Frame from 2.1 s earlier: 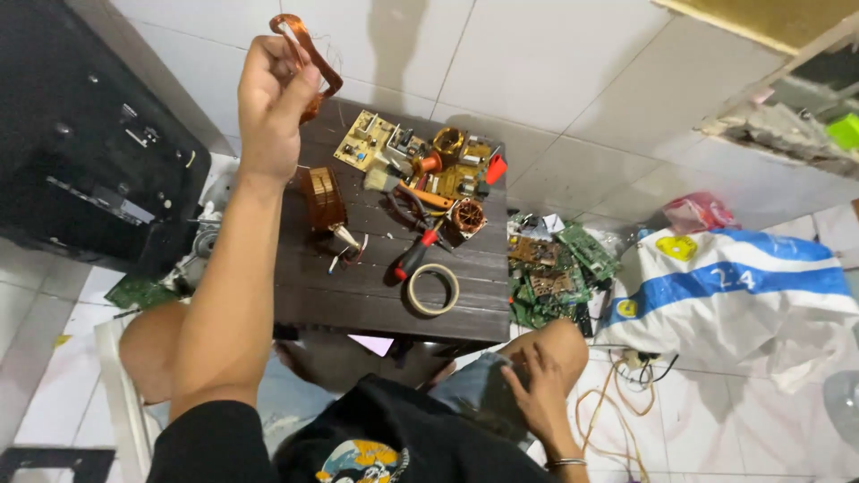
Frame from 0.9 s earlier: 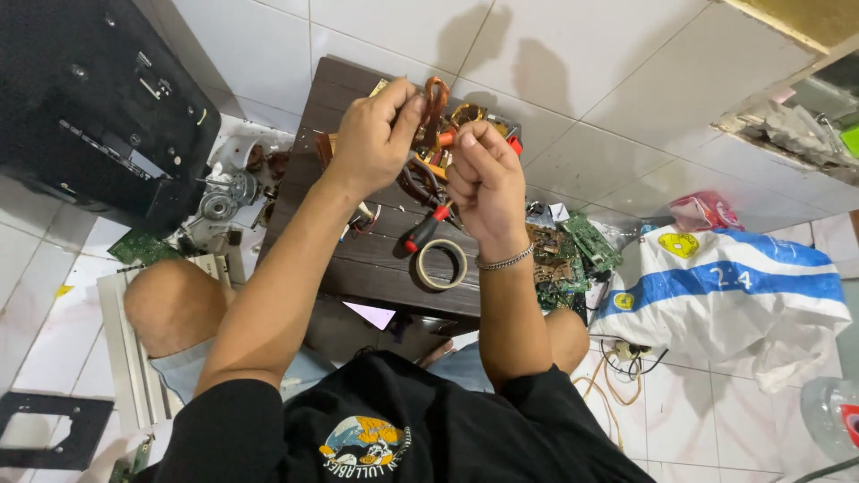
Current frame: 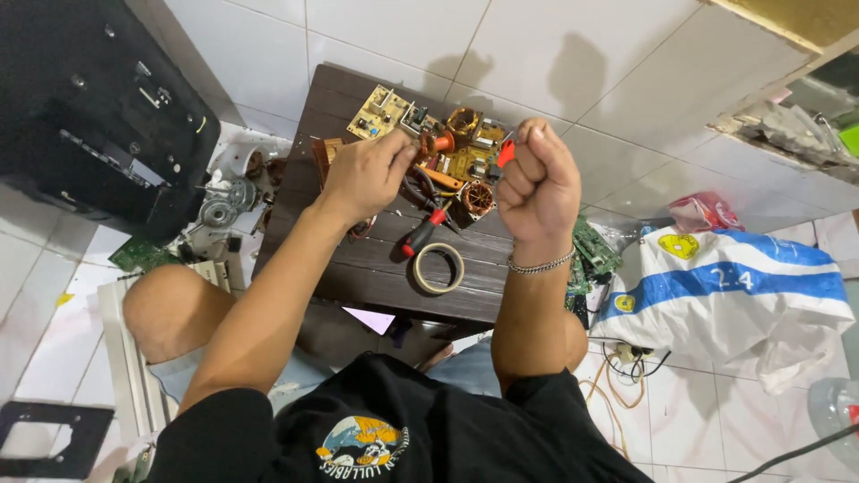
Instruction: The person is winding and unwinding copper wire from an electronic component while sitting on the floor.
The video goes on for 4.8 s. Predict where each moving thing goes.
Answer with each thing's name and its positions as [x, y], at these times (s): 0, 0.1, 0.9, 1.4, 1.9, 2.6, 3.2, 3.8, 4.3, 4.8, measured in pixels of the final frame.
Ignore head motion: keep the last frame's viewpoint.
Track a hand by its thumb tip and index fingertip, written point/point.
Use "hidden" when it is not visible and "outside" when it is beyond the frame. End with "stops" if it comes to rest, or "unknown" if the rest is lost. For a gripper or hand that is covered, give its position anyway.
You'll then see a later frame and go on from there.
copper wire coil: [405, 128] [404, 129] [405, 120] [413, 129] [374, 99] [398, 101] [399, 108] [398, 105] [390, 101] [373, 94]
left hand: [414, 150]/[403, 157] [398, 132]/[390, 141] [410, 130]/[393, 125] [408, 140]/[398, 143] [367, 102]/[368, 107] [394, 125]/[393, 108] [393, 113]/[400, 103] [390, 116]/[397, 98] [388, 106]/[392, 92] [370, 98]/[371, 87]
right hand: [537, 132]/[531, 135] [521, 140]/[517, 143] [451, 157]/[434, 138] [443, 145]/[430, 139] [447, 170]/[435, 165] [436, 137]/[429, 127] [426, 139]/[418, 128] [410, 145]/[410, 137] [412, 136]/[413, 139] [413, 133]/[409, 129]

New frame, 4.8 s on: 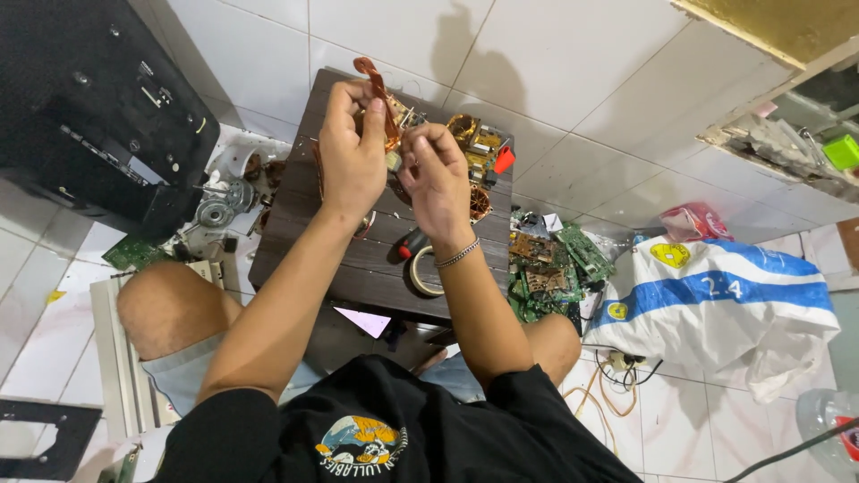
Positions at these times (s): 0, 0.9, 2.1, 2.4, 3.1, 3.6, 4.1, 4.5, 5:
copper wire coil: [381, 102] [307, 13] outside outside outside [457, 81] [450, 103] [457, 112] [450, 106]
left hand: [378, 105]/[379, 95] outside outside outside outside [421, 49]/[449, 62] [447, 75]/[440, 107] [455, 89]/[451, 117] [452, 82]/[442, 115]
right hand: [418, 140]/[414, 136] [415, 288]/[399, 264] [720, 430]/[734, 387] [750, 440]/[772, 401] [578, 312]/[603, 296] [478, 157]/[463, 148] [508, 165]/[502, 162] [544, 170]/[535, 170] [484, 178]/[473, 164]

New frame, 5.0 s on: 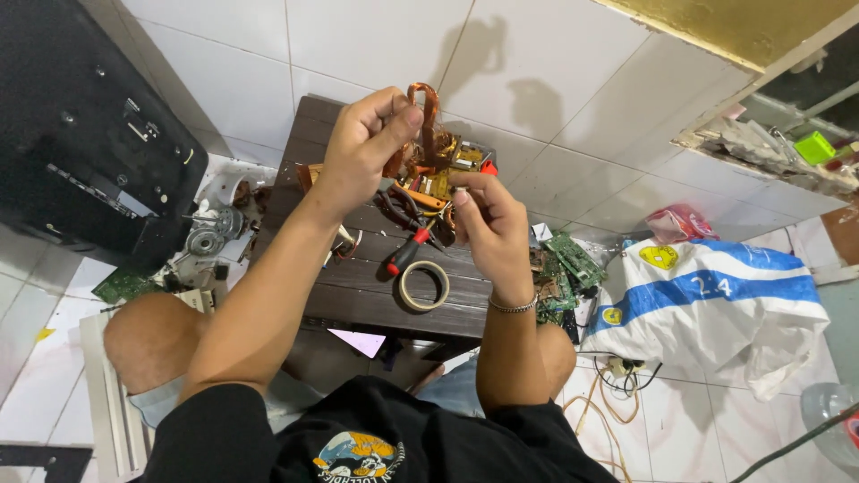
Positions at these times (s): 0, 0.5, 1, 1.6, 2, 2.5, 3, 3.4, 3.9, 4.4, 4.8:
copper wire coil: [419, 129] [427, 133] [430, 137] [430, 135] [385, 134] [321, 167] [417, 143] [444, 142] [444, 138] stops
left hand: [418, 107]/[412, 137] [427, 119]/[417, 147] [432, 123]/[419, 152] [441, 136]/[422, 153] [394, 143]/[383, 160] [329, 167]/[318, 190] [415, 131]/[403, 156] [449, 125]/[440, 152] [450, 129]/[433, 153] stops
right hand: [458, 194]/[447, 181] [464, 169]/[450, 167] [462, 163]/[463, 153] [441, 149]/[439, 139] [400, 152]/[402, 152] [334, 174]/[342, 173] [444, 154]/[440, 164] [477, 160]/[470, 157] [463, 180]/[472, 176] [470, 158]/[466, 157] [467, 145]/[467, 138]

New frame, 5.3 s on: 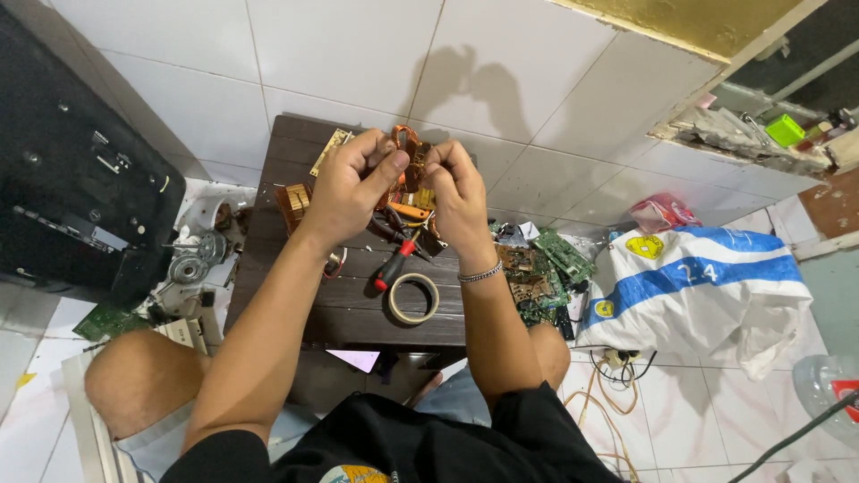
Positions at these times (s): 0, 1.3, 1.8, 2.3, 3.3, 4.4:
copper wire coil: [405, 160] [392, 151] [394, 150] [404, 161] [404, 169] [168, 96]
left hand: [405, 153]/[393, 177] [393, 138]/[386, 166] [395, 141]/[387, 167] [397, 143]/[391, 175] [391, 144]/[396, 175] [120, 72]/[150, 91]
right hand: [431, 167]/[423, 173] [417, 166]/[415, 158] [419, 157]/[419, 147] [448, 163]/[447, 173] [439, 165]/[438, 159] [794, 268]/[789, 259]

